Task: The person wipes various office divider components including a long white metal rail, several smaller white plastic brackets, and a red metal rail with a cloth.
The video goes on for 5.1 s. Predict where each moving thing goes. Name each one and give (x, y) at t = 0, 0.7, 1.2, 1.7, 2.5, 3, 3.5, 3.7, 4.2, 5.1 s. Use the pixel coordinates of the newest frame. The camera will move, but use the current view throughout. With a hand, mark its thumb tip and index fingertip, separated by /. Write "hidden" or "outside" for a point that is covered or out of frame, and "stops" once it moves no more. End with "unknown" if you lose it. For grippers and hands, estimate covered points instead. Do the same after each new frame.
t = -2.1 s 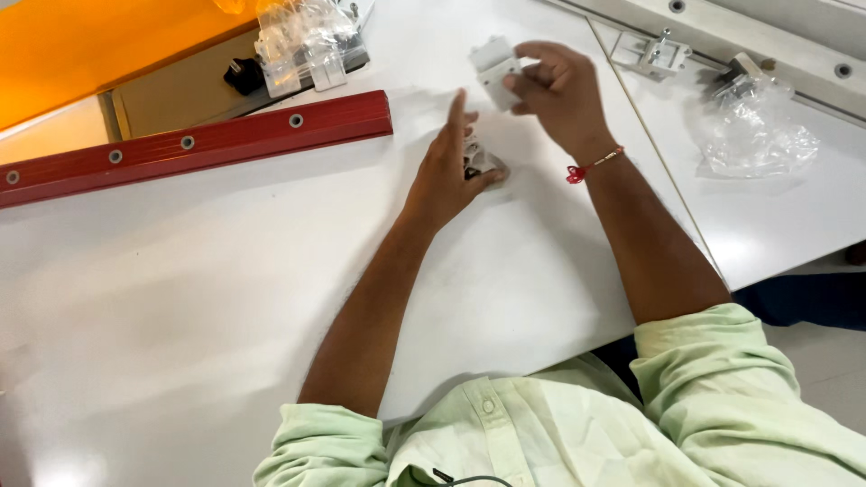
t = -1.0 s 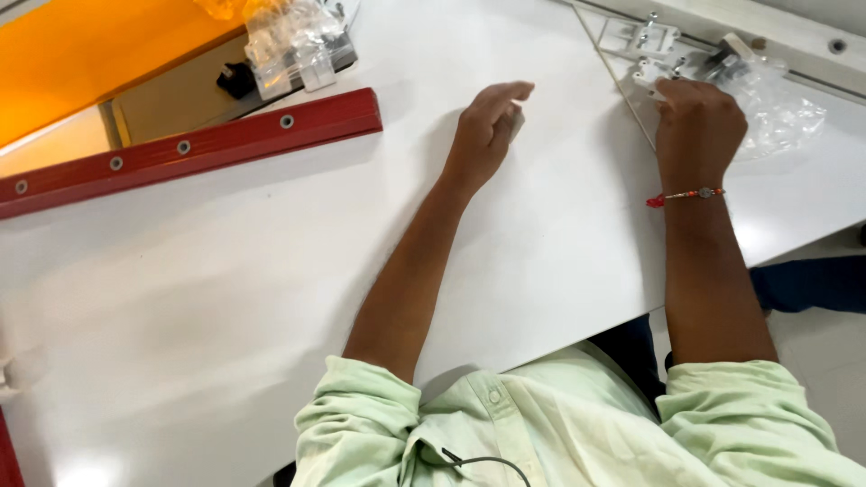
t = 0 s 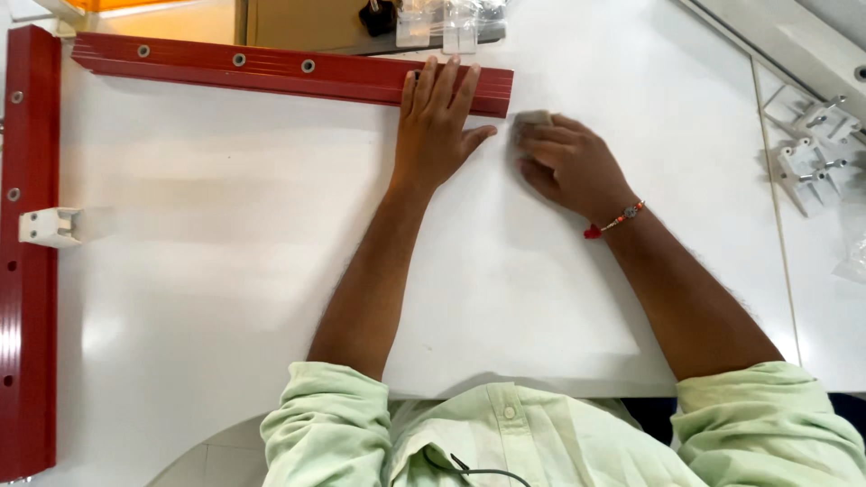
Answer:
red metal rail: (291, 73) (345, 104) (376, 138) (394, 172) (412, 171) (413, 171) (413, 170) (411, 168) (393, 175) (402, 179)
off-white cloth: (530, 127) (554, 135) (611, 121) hidden hidden (569, 113) hidden hidden hidden hidden
left hand: (492, 128)/(475, 68) (530, 165)/(519, 102) (533, 170)/(521, 108) (543, 163)/(537, 117) (556, 171)/(524, 126) (561, 173)/(526, 128) (558, 174)/(526, 130) (558, 174)/(528, 129) (601, 154)/(605, 81) (630, 136)/(619, 125)
right hand: (523, 156)/(520, 146) (529, 145)/(540, 113) (579, 155)/(580, 116) (568, 141)/(572, 100) (577, 120)/(575, 108) (577, 125)/(575, 91) (571, 129)/(561, 92) (625, 108)/(620, 67) (605, 123)/(634, 38) (664, 84)/(623, 75)

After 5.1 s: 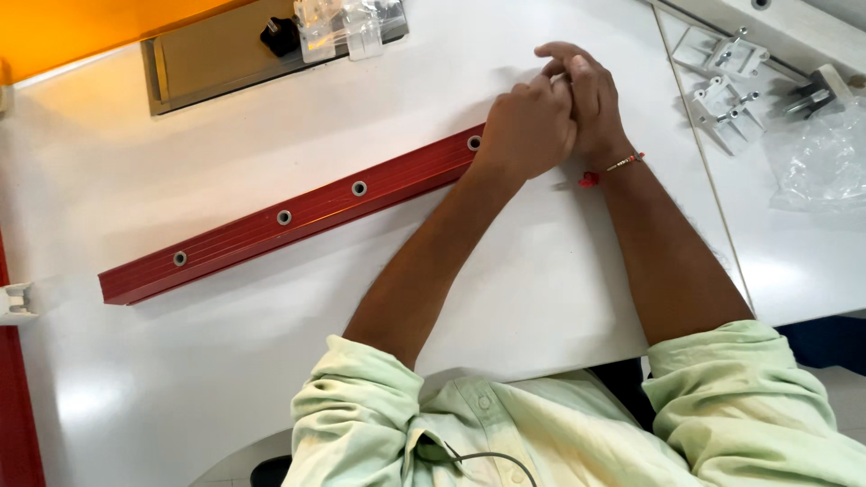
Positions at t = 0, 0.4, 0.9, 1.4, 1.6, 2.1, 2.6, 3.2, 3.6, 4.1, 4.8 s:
red metal rail: (341, 203) (336, 198) (341, 201) (322, 205) (315, 208) (318, 210) (310, 203) (317, 198) (311, 206) (323, 203) (324, 209)
off-white cloth: hidden (562, 104) (558, 112) (553, 121) (519, 122) (548, 110) (503, 95) (470, 113) (478, 121) (501, 132) (539, 125)
left hand: (560, 117)/(548, 107) (560, 127)/(534, 109) (570, 139)/(563, 98) (551, 143)/(540, 137) (521, 132)/(497, 124) (538, 122)/(531, 101) (499, 107)/(478, 115) (460, 127)/(445, 127) (480, 136)/(452, 129) (498, 135)/(478, 115) (516, 122)/(518, 80)
right hand: (578, 63)/(539, 58) (579, 61)/(541, 43) (594, 57)/(560, 23) (561, 75)/(529, 85) (542, 127)/(527, 109) (538, 160)/(541, 121) (523, 152)/(521, 92) (528, 148)/(532, 63) (522, 151)/(524, 96) (533, 133)/(537, 94) (547, 111)/(556, 68)

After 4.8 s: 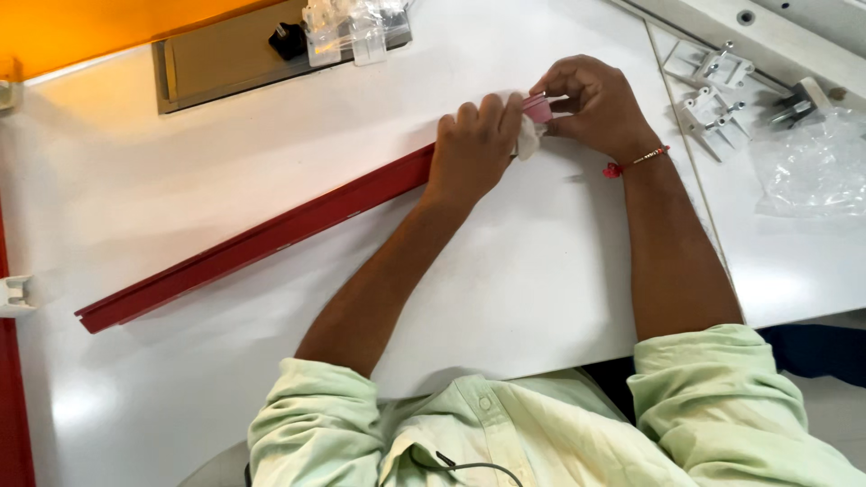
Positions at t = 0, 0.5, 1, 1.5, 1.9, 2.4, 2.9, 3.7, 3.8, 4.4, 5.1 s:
red metal rail: (322, 212) (344, 196) (340, 197) (342, 199) (361, 194) (358, 193) (375, 189) (388, 179) (400, 176) (411, 171) (422, 161)
off-white cloth: (528, 135) (474, 154) (560, 110) (528, 126) (469, 127) (508, 108) (589, 78) (514, 102) (465, 134) (492, 113) (440, 141)
left hand: (507, 133)/(508, 93) (453, 143)/(450, 120) (533, 111)/(553, 46) (516, 137)/(520, 61) (459, 165)/(436, 131) (460, 168)/(436, 131) (454, 176)/(420, 157) (455, 173)/(428, 152) (458, 165)/(437, 148) (445, 178)/(419, 161) (434, 180)/(409, 157)
right hand: (536, 122)/(544, 82) (544, 123)/(545, 74) (560, 122)/(544, 71) (526, 115)/(533, 110) (474, 137)/(490, 134) (516, 115)/(524, 117) (587, 88)/(585, 88) (518, 106)/(529, 113) (470, 138)/(481, 139) (496, 120)/(506, 124) (450, 143)/(459, 141)

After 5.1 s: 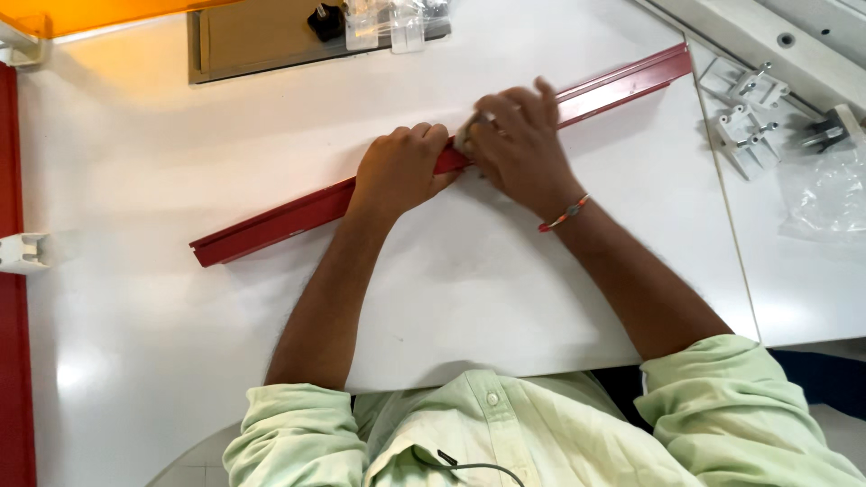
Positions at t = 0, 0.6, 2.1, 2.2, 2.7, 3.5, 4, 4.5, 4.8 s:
red metal rail: (445, 156) (450, 155) (471, 158) (473, 159) (479, 166) (496, 162) (500, 158) (509, 151) (506, 154)
off-white cloth: (467, 137) (459, 138) (461, 152) (456, 153) (455, 162) (450, 173) (483, 187) (404, 171) (477, 177)
left hand: (455, 176)/(432, 151) (432, 186)/(404, 149) (430, 191)/(394, 158) (431, 191)/(396, 158) (433, 196)/(399, 161) (459, 212)/(437, 143) (466, 152)/(461, 109) (380, 150)/(374, 116) (460, 145)/(463, 108)
right hand: (476, 139)/(485, 138) (458, 146)/(474, 146) (466, 154)/(473, 149) (462, 156)/(470, 152) (460, 162)/(471, 158) (456, 174)/(460, 165) (475, 155)/(471, 157) (451, 174)/(453, 135) (459, 174)/(471, 152)

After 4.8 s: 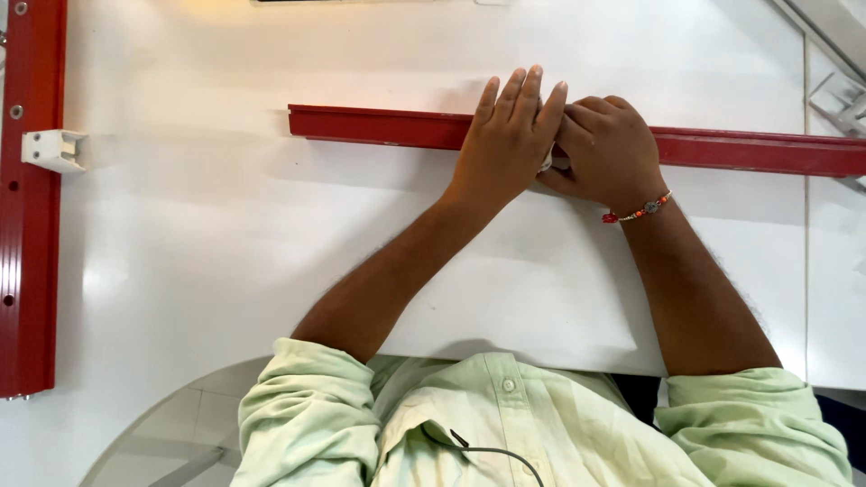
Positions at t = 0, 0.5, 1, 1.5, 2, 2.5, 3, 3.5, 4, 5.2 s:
off-white cloth: (549, 160) (405, 140) (453, 150) (379, 144) (348, 138) (349, 135) (357, 131) (353, 133) (365, 113) hidden
left hand: (539, 121)/(555, 82) (388, 122)/(395, 79) (441, 123)/(447, 88) (369, 131)/(373, 98) (335, 127)/(337, 103) (331, 125)/(338, 101) (324, 112)/(328, 112) (324, 112)/(324, 106) (337, 96)/(332, 85) (298, 89)/(308, 63)
right hand: (532, 153)/(551, 132) (536, 155)/(545, 120) (533, 159)/(545, 126) (532, 161)/(542, 127) (530, 162)/(540, 127) (534, 166)/(540, 130) (538, 155)/(544, 142) (522, 168)/(541, 152) (479, 170)/(503, 142) (319, 133)/(316, 118)

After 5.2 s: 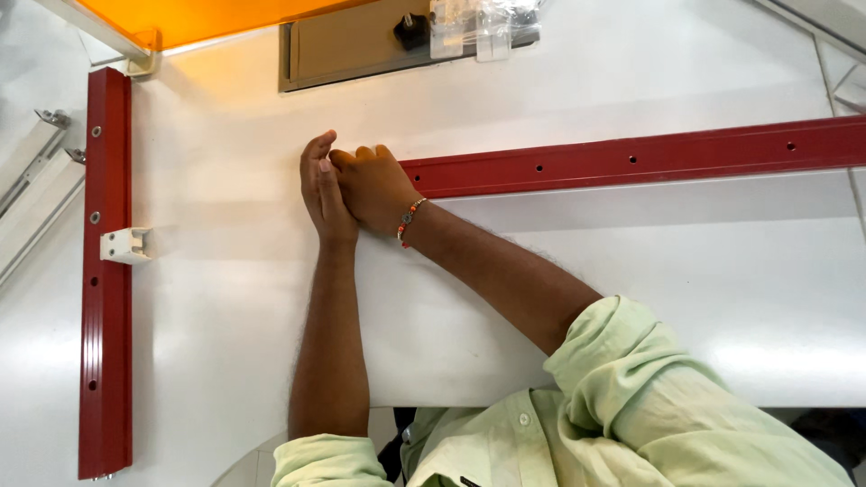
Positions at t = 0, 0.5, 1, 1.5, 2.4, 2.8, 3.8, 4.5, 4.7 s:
red metal rail: (612, 161) (619, 165) (616, 153) (632, 160) (615, 157) (617, 160) (613, 157) (611, 153) (605, 158)
left hand: (320, 161)/(327, 136) (315, 149)/(335, 146) (323, 143)/(336, 149) (406, 161)/(403, 158) (405, 163)/(406, 156) (437, 141)/(433, 160) (472, 145)/(463, 156) (489, 146)/(479, 163) (485, 147)/(472, 170)
right hand: (344, 194)/(340, 182) (366, 186)/(361, 155) (357, 192)/(345, 150) (411, 210)/(415, 142) (423, 216)/(438, 141) (434, 217)/(450, 134) (491, 218)/(515, 139) (481, 229)/(508, 137) (521, 218)/(556, 134)

